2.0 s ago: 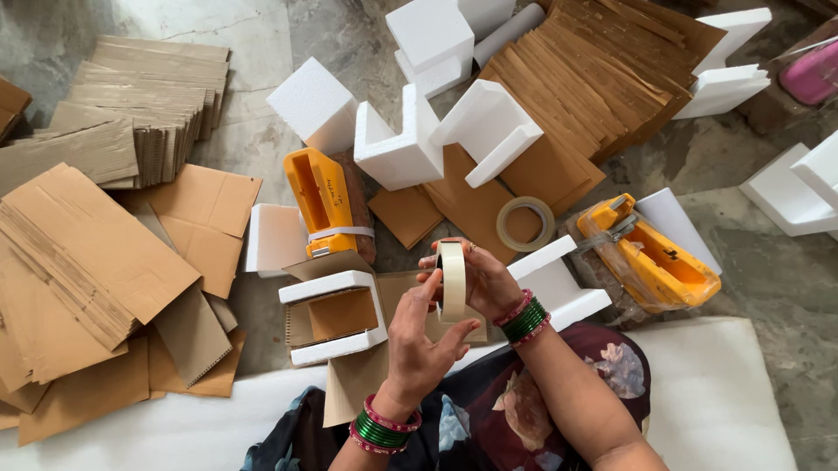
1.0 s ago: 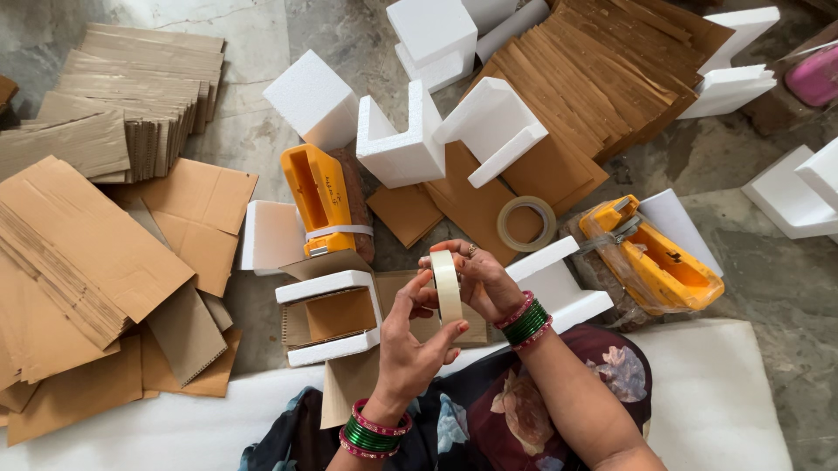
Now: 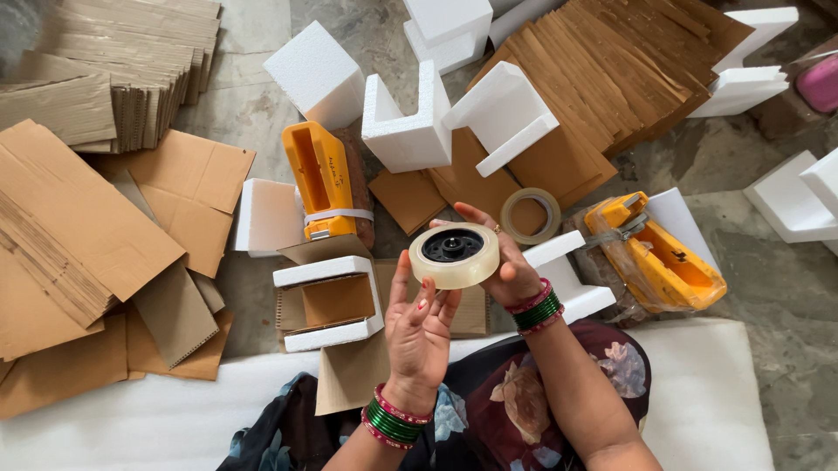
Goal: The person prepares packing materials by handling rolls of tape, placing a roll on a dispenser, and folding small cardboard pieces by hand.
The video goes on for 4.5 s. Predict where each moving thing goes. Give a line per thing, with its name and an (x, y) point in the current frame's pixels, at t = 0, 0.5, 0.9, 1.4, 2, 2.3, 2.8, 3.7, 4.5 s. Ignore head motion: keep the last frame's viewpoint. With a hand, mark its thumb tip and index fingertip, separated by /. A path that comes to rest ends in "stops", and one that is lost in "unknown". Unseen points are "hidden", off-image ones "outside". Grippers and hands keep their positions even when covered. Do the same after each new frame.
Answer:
clear tape roll with black core: (454, 254) (470, 252) (487, 255) (473, 270) (467, 270) (472, 272) (475, 276) (471, 278) (468, 290)
left hand: (428, 297)/(406, 254) (451, 312)/(429, 273) (463, 303)/(449, 283) (477, 318)/(468, 288) (479, 316)/(472, 294) (483, 319)/(474, 299) (481, 322)/(469, 294) (486, 324)/(477, 308) (485, 332)/(473, 309)
right hand: (510, 273)/(457, 205) (521, 235)/(462, 207) (544, 220)/(462, 213) (496, 225)/(439, 238) (481, 234)/(441, 243) (489, 243)/(444, 237) (503, 275)/(449, 229) (495, 299)/(457, 227) (488, 300)/(462, 232)

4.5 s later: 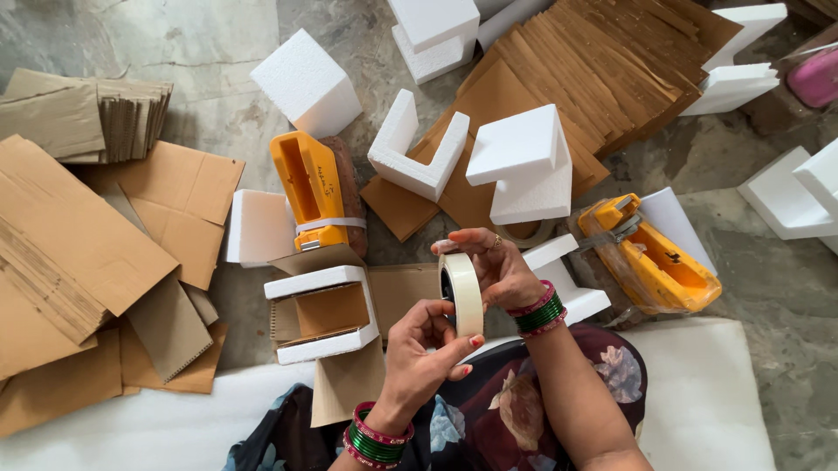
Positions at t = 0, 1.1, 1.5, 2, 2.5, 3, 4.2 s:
clear tape roll with black core: (461, 296) (468, 304) (468, 305) (451, 286) (458, 286) (462, 288) (476, 307)
left hand: (478, 339)/(466, 314) (487, 344)/(476, 323) (485, 337)/(474, 325) (477, 333)/(466, 318) (468, 333)/(461, 314) (477, 334)/(462, 317) (496, 357)/(479, 333)
right hand: (481, 305)/(454, 237) (492, 307)/(465, 225) (493, 303)/(464, 224) (486, 251)/(437, 234) (482, 286)/(438, 237) (490, 303)/(445, 238) (510, 323)/(473, 279)

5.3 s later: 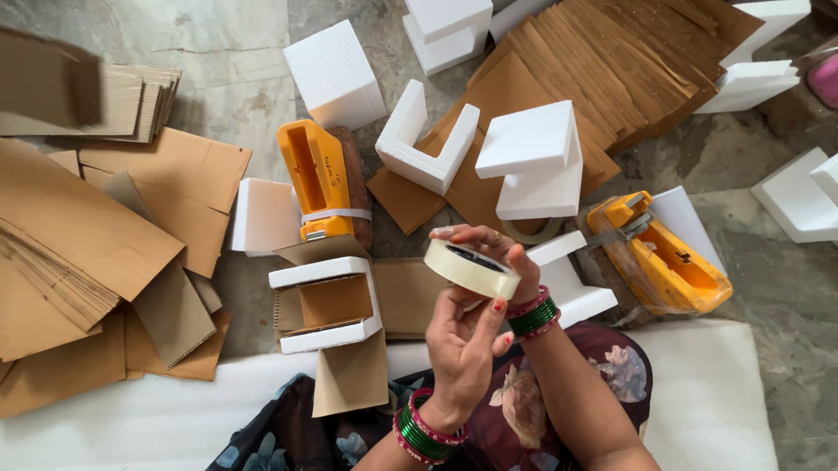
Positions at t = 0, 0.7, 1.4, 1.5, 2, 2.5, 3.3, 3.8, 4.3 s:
clear tape roll with black core: (471, 270) (482, 274) (477, 279) (476, 278) (472, 281) (470, 288) (470, 281) stops
left hand: (496, 304)/(486, 289) (464, 297)/(441, 277) (460, 301)/(435, 281) (461, 302)/(436, 284) (450, 298)/(431, 287) (439, 289)/(432, 285) (451, 300)/(433, 291) (447, 294)/(431, 280) (445, 300)/(433, 283)
right hand: (521, 246)/(455, 237) (524, 243)/(470, 256) (513, 243)/(464, 261) (511, 246)/(465, 264) (505, 249)/(461, 266) (501, 257)/(458, 275) (501, 250)/(458, 267) (500, 239)/(458, 264) (501, 247)/(458, 265)

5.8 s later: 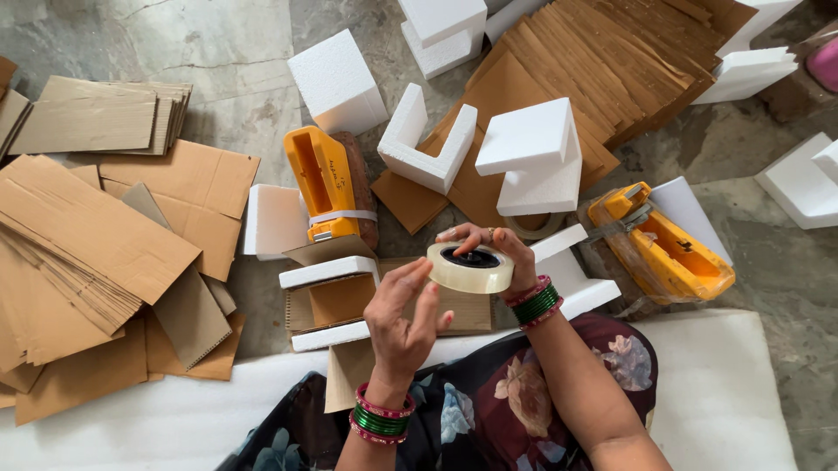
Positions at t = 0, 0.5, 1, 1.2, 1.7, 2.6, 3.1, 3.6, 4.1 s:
clear tape roll with black core: (470, 267) (462, 265) (476, 276) (459, 270) (310, 160) (299, 157) (306, 167) stops
left hand: (434, 289)/(428, 267) (433, 281)/(428, 277) (420, 281)/(432, 283) (419, 265)/(425, 270) (272, 132)/(275, 136) (278, 140)/(271, 141) (288, 136)/(280, 138) (285, 129)/(276, 133) (290, 162)/(283, 163)
right hand: (502, 229)/(458, 255) (491, 243)/(455, 251) (502, 253)/(463, 261) (489, 235)/(443, 223) (474, 219)/(442, 221) (482, 213)/(452, 213) stops

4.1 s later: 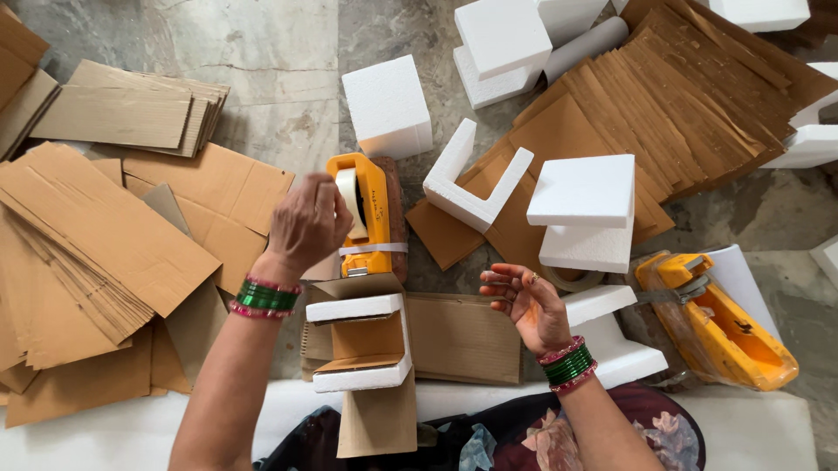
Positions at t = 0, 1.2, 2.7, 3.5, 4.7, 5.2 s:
white foam channel with folded cardboard: (361, 341) (361, 341) (361, 341) (361, 341) (394, 332) (394, 332)
left hand: (338, 198)/(330, 200) (344, 189)/(334, 186) (355, 289)/(354, 281) (349, 337)/(352, 291) (354, 314)/(357, 293) (361, 315)/(359, 289)
right hand: (531, 274)/(498, 266) (524, 277)/(496, 270) (530, 272)/(504, 265) (530, 263)/(506, 258) (414, 311)/(424, 280) (418, 279)/(413, 269)

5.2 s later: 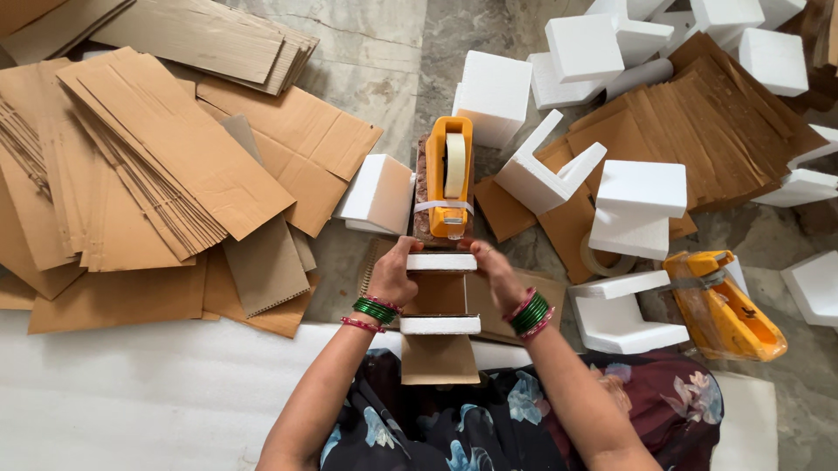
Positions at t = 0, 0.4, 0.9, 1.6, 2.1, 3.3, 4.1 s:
right hand: (475, 246)/(460, 241) (453, 268)/(455, 249) (455, 240)/(454, 242) (456, 280)/(459, 281) (480, 256)/(472, 244) (454, 240)/(453, 244) (484, 237)/(474, 230)

